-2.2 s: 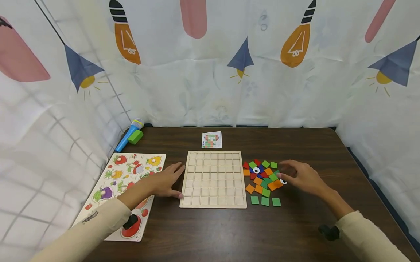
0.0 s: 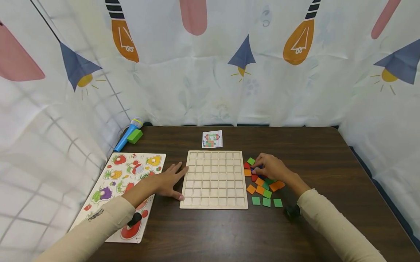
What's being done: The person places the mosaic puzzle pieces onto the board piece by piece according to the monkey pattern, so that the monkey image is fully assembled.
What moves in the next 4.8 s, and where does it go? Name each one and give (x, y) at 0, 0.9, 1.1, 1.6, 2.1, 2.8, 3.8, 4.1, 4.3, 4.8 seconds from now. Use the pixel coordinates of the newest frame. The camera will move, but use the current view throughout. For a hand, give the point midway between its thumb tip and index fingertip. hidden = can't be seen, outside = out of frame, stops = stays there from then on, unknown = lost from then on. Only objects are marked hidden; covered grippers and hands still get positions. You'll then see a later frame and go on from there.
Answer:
blue semicircle tile: (253, 170) (253, 170) (253, 169) (254, 167) (251, 167) (241, 167) (237, 168) stops
right hand: (246, 172) (246, 173) (246, 173) (247, 172) (243, 170) (233, 169) stops

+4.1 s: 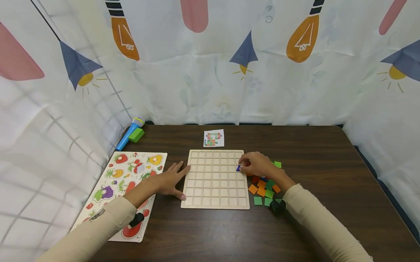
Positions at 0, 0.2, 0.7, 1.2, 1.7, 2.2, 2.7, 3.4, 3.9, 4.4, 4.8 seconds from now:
right hand: (234, 169) (234, 169) (233, 170) (236, 168) (250, 161) (266, 171) (268, 172) (267, 172) (266, 170) (263, 167) (261, 167)

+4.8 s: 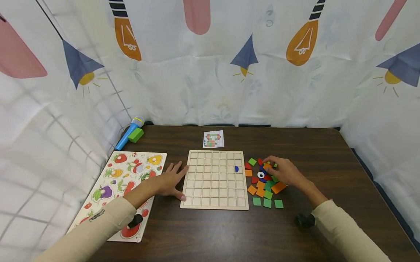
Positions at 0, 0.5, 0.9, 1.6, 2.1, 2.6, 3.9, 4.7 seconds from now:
orange square tile: (267, 167) (261, 165) (252, 166) (236, 167) (231, 168) stops
right hand: (260, 168) (253, 166) (245, 168) (230, 169) (224, 171) (225, 170) (242, 167) (240, 167)

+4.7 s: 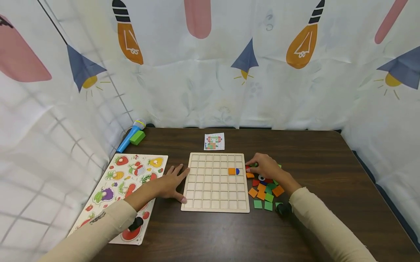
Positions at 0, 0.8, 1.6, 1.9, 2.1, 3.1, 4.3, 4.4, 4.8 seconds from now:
red quarter-circle tile: (248, 167) (249, 165) (246, 163) (242, 162) (239, 161) (231, 164) stops
right hand: (240, 169) (239, 170) (236, 166) (234, 164) (232, 162) (224, 165) (234, 167) (240, 171) (249, 183)

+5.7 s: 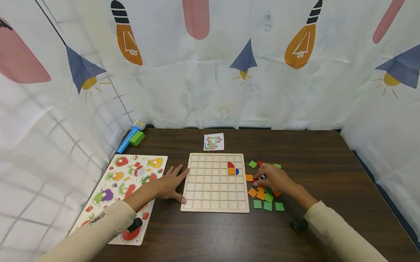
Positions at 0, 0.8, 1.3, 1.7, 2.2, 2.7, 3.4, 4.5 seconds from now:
red quarter-circle tile: (256, 183) (257, 180) (256, 178) (252, 176) (242, 176) (234, 178) stops
right hand: (248, 184) (249, 186) (247, 184) (244, 181) (233, 180) (225, 180) (223, 179) (227, 181)

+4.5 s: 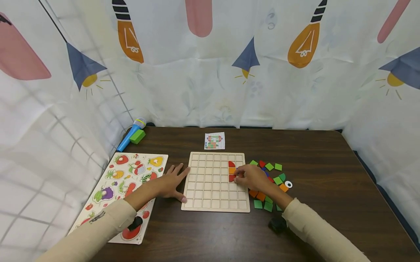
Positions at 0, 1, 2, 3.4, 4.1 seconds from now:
green square tile: (280, 207) (280, 207) (280, 207) (281, 206) (271, 200)
right hand: (228, 180) (256, 170) (277, 175) (272, 209) (261, 204)

